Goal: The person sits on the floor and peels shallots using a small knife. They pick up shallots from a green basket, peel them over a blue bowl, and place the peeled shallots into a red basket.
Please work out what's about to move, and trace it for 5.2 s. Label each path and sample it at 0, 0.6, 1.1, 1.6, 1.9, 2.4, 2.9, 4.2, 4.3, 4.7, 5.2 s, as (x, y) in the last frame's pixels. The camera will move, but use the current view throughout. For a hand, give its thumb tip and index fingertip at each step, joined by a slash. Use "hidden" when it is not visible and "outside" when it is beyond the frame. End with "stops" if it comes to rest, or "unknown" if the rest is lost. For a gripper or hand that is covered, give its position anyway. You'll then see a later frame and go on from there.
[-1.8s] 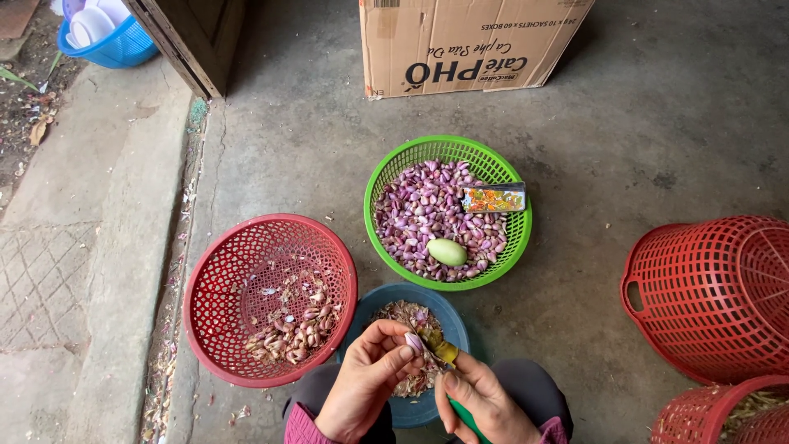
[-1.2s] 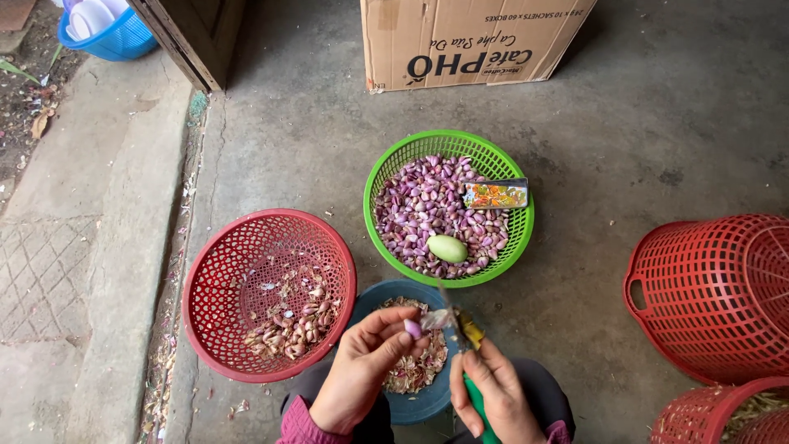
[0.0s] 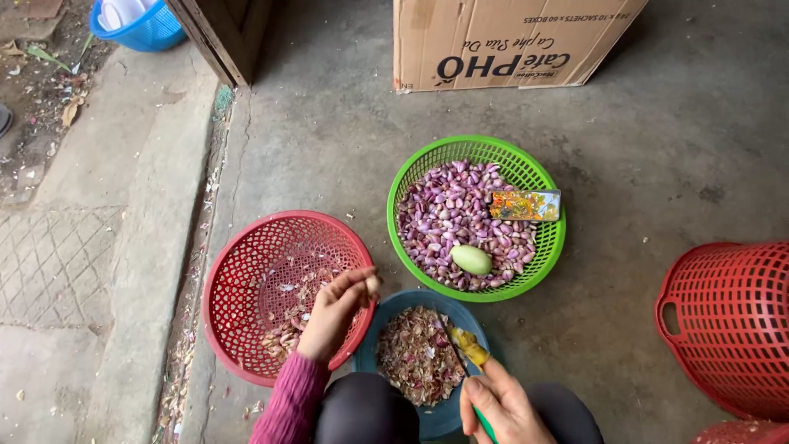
small knife with green handle: (470, 380) (452, 410) (453, 407) (456, 405) (462, 398) (455, 391) (469, 412) (469, 409) (463, 407) (473, 405) (478, 405)
pale pink shallot: (371, 287) (410, 370) (412, 374) (420, 363) (420, 361) (437, 390) (431, 363) (436, 367) (435, 366) (438, 370) (440, 371)
left hand: (364, 285)/(378, 271) (421, 382)/(415, 358) (425, 386)/(418, 364) (427, 377)/(425, 352) (423, 374)/(424, 351) (443, 394)/(441, 398) (427, 372)/(427, 355) (438, 379)/(432, 360) (436, 380)/(429, 359) (437, 381)/(434, 360) (436, 380)/(436, 361)
right hand: (467, 380)/(450, 350) (453, 424)/(431, 388) (452, 419)/(433, 385) (454, 413)/(433, 376) (463, 404)/(440, 371) (456, 403)/(444, 363) (468, 411)/(437, 363) (473, 413)/(438, 362) (468, 411)/(436, 361) (476, 409)/(438, 363) (481, 406)/(443, 367)

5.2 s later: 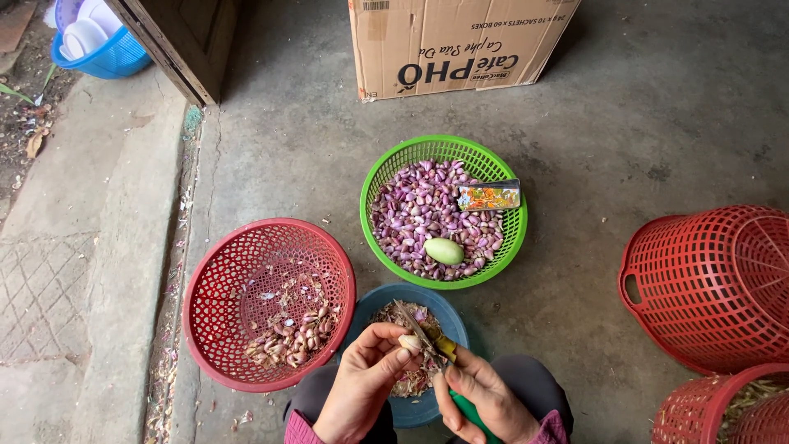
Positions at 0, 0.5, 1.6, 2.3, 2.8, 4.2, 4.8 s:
small knife with green handle: (445, 369) (441, 370) (446, 369) (446, 373) (444, 374) (435, 381) (446, 372)
right hand: (447, 367)/(413, 339) (443, 372)/(409, 339) (449, 366)/(414, 337) (447, 376)/(412, 343) (443, 376)/(416, 343) (435, 379)/(411, 337) (447, 370)/(416, 335)

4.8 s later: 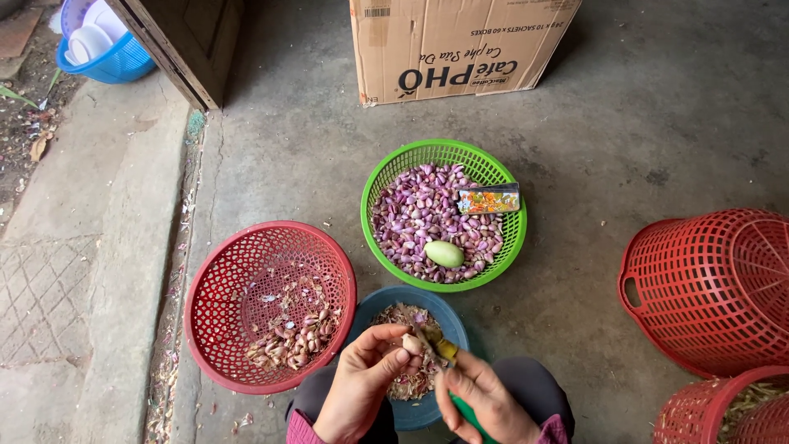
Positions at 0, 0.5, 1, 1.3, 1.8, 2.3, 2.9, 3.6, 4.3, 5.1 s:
small knife with green handle: (445, 374) (445, 376) (446, 377) (446, 375) (466, 366) (460, 366) (428, 358) (415, 376) (421, 374) (420, 360)
purple shallot: hidden hidden hidden hidden hidden hidden (360, 298) (376, 348) (388, 348) (405, 365)
left hand: (405, 355)/(406, 332) (406, 352)/(403, 328) (401, 353)/(407, 329) (403, 352)/(411, 333) (407, 338)/(411, 317) (312, 303)/(317, 305) (357, 303)/(358, 292) (386, 356)/(376, 338) (398, 359)/(391, 340) (410, 370)/(404, 368)
right hand: (446, 371)/(415, 337) (444, 371)/(414, 340) (446, 374)/(415, 340) (444, 373)/(414, 344) (462, 351)/(454, 368) (464, 359)/(449, 368) (422, 359)/(410, 345) (413, 386)/(395, 359) (419, 380)/(401, 350) (421, 364)/(410, 337)

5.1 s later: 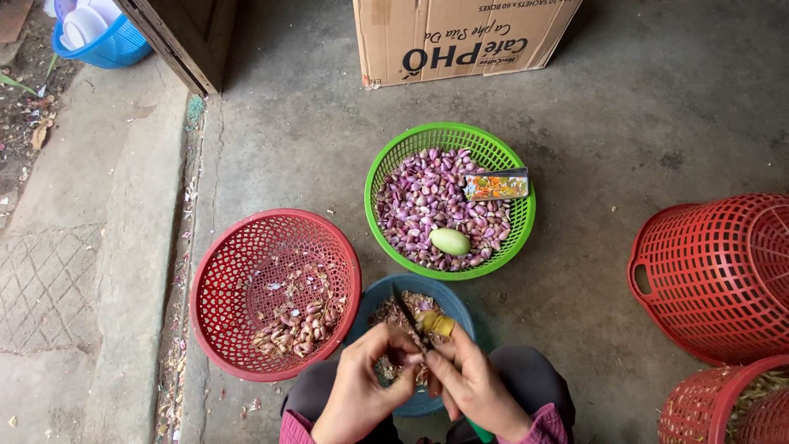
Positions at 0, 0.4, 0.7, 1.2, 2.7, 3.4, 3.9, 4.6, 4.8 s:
small knife with green handle: (427, 352) (436, 369) (432, 371) (434, 368) (455, 309) (460, 307) (460, 306) (467, 303) (457, 316)
purple shallot: (412, 358) (400, 329) (402, 335) (404, 335) (424, 267) (426, 269) (425, 275) (428, 270) (429, 270)
left hand: (417, 362)/(411, 360) (396, 337)/(397, 323) (399, 343)/(399, 329) (403, 346)/(397, 330) (425, 276)/(419, 265) (421, 282)/(423, 254) (422, 283)/(418, 269) (422, 280)/(424, 263) (423, 282)/(424, 259)
right hand: (428, 356)/(417, 328) (435, 365)/(407, 329) (433, 372)/(405, 335) (437, 369)/(408, 328) (449, 301)/(429, 262) (461, 301)/(436, 263) (463, 304)/(432, 270) (464, 292)/(442, 267) (458, 313)/(433, 267)

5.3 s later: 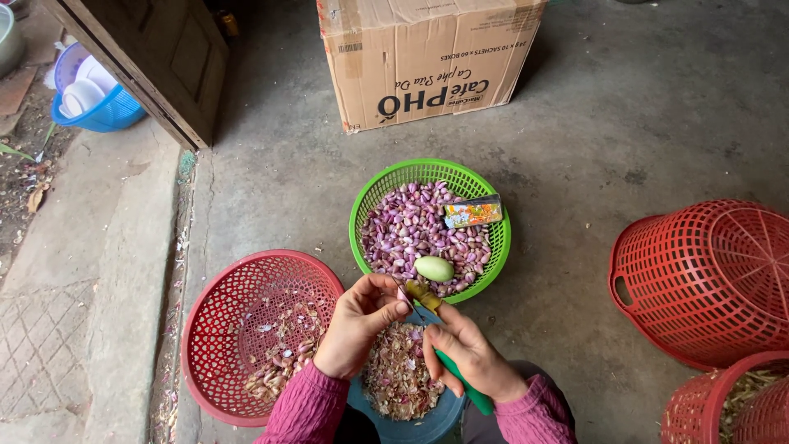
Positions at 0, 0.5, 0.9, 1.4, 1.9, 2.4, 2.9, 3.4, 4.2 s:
small knife with green handle: (432, 333) (446, 325) (452, 318) (454, 324) (440, 337) (424, 328) (418, 339) (423, 345) (419, 335)
purple shallot: (403, 296) (402, 288) (404, 289) (403, 270) hidden hidden hidden hidden hidden
small slender shallot: hidden hidden hidden hidden hidden (355, 272) (391, 329) (386, 306) (389, 312)
left hand: (404, 308)/(397, 288) (394, 298)/(398, 273) (396, 297)/(403, 275) (405, 276)/(409, 259) (301, 354)/(306, 350) (360, 279)/(362, 268) (394, 333)/(388, 323) (382, 317)/(374, 302) (389, 321)/(385, 302)
right hand: (427, 329)/(407, 288) (444, 316)/(426, 275) (451, 306)/(433, 276) (449, 313)/(431, 302) (437, 330)/(435, 355) (419, 329)/(404, 311) (418, 347)/(400, 316) (419, 337)/(401, 297) (417, 339)/(404, 302)

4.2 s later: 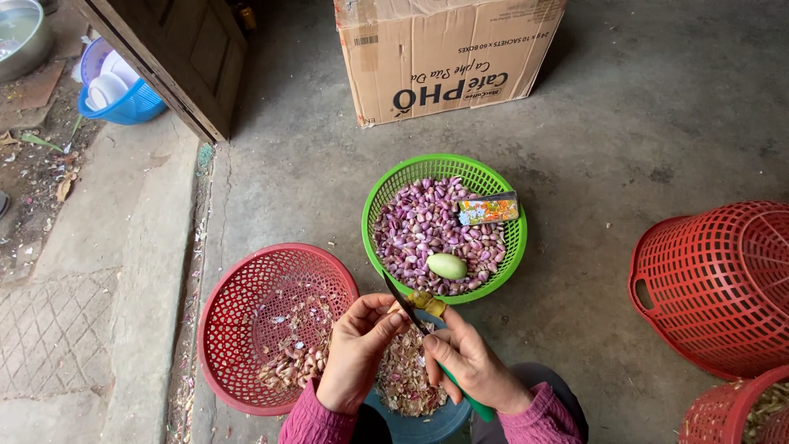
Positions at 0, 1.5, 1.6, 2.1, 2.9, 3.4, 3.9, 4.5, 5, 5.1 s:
small knife with green handle: (428, 335) (453, 335) (455, 336) (457, 328) (442, 341) (457, 335) (435, 343) (447, 334) (431, 345) (436, 342)
left hand: (398, 320)/(394, 300) (392, 298)/(401, 291) (391, 301)/(398, 300) (407, 335)/(408, 330) (415, 312)/(409, 304) (409, 320)/(408, 301) (411, 323)/(398, 302) (402, 317)/(407, 291) (402, 316)/(408, 302) (402, 315)/(402, 306)
right hand: (425, 340)/(413, 301) (449, 327)/(432, 301) (453, 327)/(433, 309) (456, 322)/(439, 322) (440, 343)/(422, 311) (454, 324)/(435, 294) (433, 347)/(408, 316) (444, 330)/(422, 311) (430, 351)/(412, 311) (432, 343)/(412, 311)

